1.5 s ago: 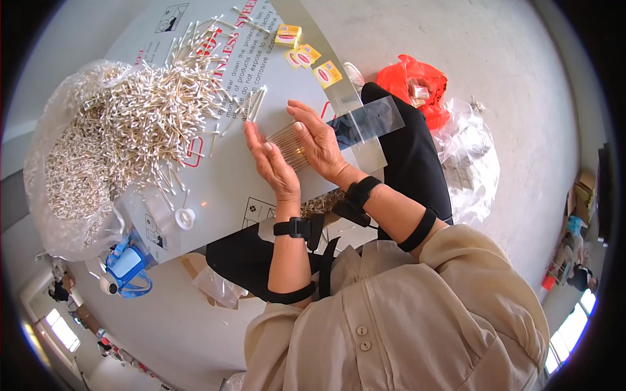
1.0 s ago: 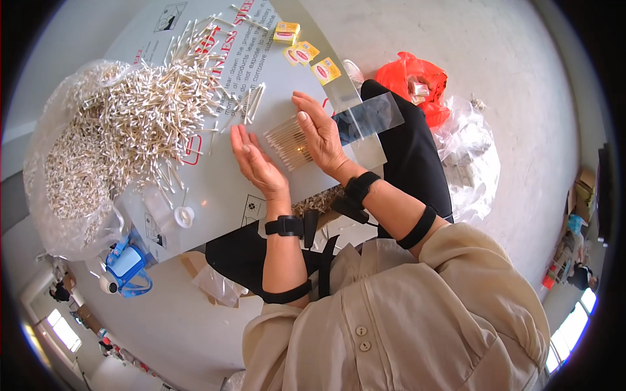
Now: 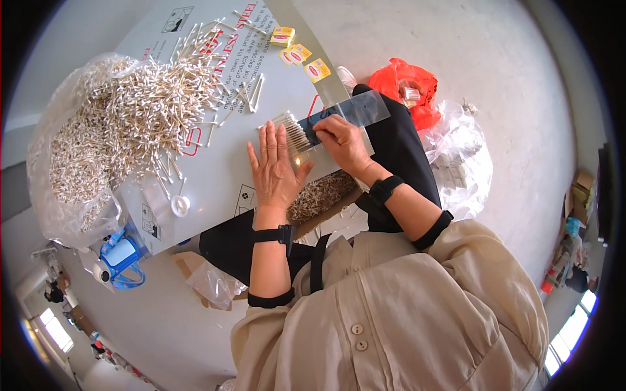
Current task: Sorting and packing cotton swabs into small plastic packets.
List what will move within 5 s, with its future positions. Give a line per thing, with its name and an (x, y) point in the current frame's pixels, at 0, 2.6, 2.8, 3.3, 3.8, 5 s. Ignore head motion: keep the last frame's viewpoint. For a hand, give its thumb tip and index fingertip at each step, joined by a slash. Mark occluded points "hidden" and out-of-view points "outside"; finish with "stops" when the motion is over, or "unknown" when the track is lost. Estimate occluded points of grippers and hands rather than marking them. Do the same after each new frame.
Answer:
right hand: (320, 135)/(317, 130) (317, 149)/(314, 146) (315, 147)/(313, 145) (311, 142)/(308, 137) (309, 141)/(305, 136) (302, 129)/(301, 126)

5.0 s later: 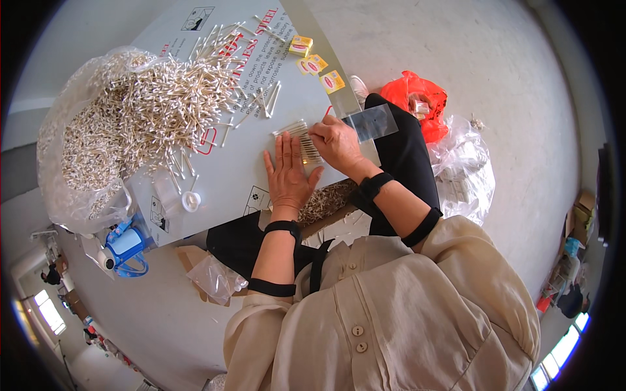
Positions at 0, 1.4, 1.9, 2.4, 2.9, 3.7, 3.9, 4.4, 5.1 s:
first row of cotton swabs: (302, 144) (309, 144) (319, 139) (335, 133) (334, 134) (337, 130) (337, 130) (342, 129) (351, 127)
dark flat guide strip: (354, 126) (354, 126) (354, 126) (351, 139) (342, 142) (342, 142) (342, 142) (342, 142) (363, 137)
left hand: (320, 166)/(294, 136) (318, 157)/(294, 133) (333, 157)/(307, 131) (348, 149)/(323, 122) (348, 148)/(323, 120) (352, 143)/(323, 120) (353, 142)/(324, 119) (360, 148)/(335, 120) (349, 137)/(321, 113)
right hand: (314, 137)/(313, 134) (325, 152)/(310, 135) (337, 150)/(323, 133) (359, 135)/(358, 126) (345, 132)/(347, 131) (353, 127)/(358, 125) (352, 126)/(357, 125) (350, 127)/(355, 128) (385, 103)/(390, 104)

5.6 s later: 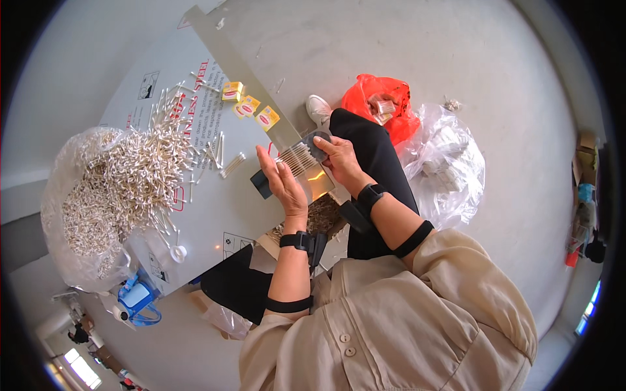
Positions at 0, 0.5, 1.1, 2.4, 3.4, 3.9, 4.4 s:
dark flat guide strip: (291, 164) (291, 163) (290, 159) (300, 159) (301, 160) (300, 162) (278, 173)
yellow paper label: hidden hidden hidden (284, 168) (296, 160) stops
left hand: (280, 161)/(257, 147) (284, 160)/(262, 145) (259, 128)/(249, 121) (278, 171)/(277, 179) (276, 162)/(275, 163) (281, 159)/(279, 160) (225, 180)/(220, 174)
right hand: (315, 137)/(313, 143) (311, 139)/(311, 149) (314, 139)/(313, 150) (306, 146)/(307, 148) (305, 146)/(306, 149) (306, 147)/(306, 149) (325, 133)/(329, 125)

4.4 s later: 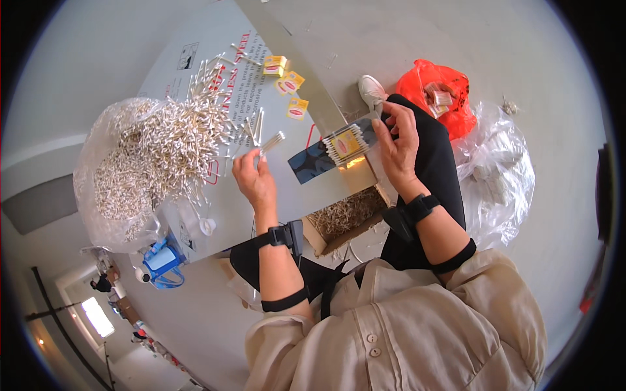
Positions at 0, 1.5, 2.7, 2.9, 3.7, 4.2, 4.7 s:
small bunch of spare cotton swabs: (271, 144) (267, 162) (267, 162) (267, 162) (270, 163) hidden hidden
left hand: (264, 157)/(259, 150) (262, 144)/(256, 146) (271, 150)/(267, 148) (264, 155)/(260, 154) (270, 166)/(266, 165) (279, 165)/(276, 162) (263, 162)/(259, 159)
right hand: (376, 120)/(381, 112) (302, 180)/(299, 177) stops

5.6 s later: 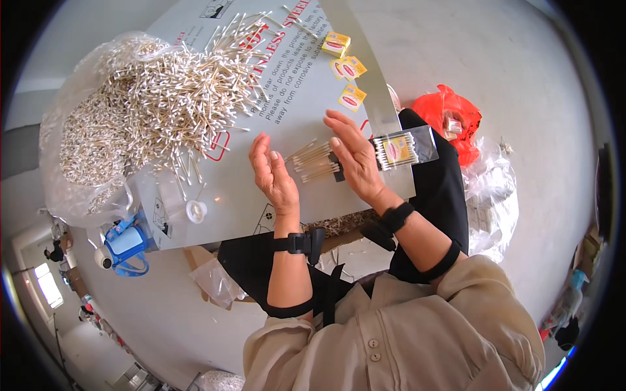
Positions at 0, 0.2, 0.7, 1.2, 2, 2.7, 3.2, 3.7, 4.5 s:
second row of cotton swabs: (316, 161) (316, 159) (326, 168) stops
left hand: (275, 149)/(268, 134) (285, 139)/(282, 121) (298, 149)/(302, 132) (250, 158)/(244, 152) (241, 132)/(239, 128) (260, 113)/(260, 112) (270, 144)/(268, 136) (270, 170)/(263, 156) (305, 141)/(311, 134)
right hand: (333, 142)/(327, 124) (324, 135)/(317, 117) (343, 145)/(335, 127) (347, 146)/(338, 133) (347, 147)/(337, 137) (345, 150)/(335, 139) (342, 150)/(336, 142) (340, 150)/(334, 141) (351, 147)/(340, 132)

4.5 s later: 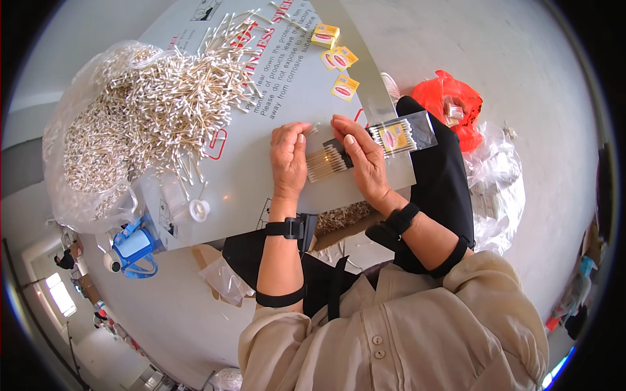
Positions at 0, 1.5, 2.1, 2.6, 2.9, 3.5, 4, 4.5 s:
left hand: (301, 134)/(306, 126) (288, 152)/(287, 130) (345, 191)/(317, 150) stops
right hand: (346, 137)/(335, 122) (336, 143)/(329, 124) (356, 159)/(355, 152) (352, 170)/(353, 167) (353, 167)/(351, 163) (351, 167)/(351, 165) (349, 166)/(345, 155) (349, 165)/(344, 155)

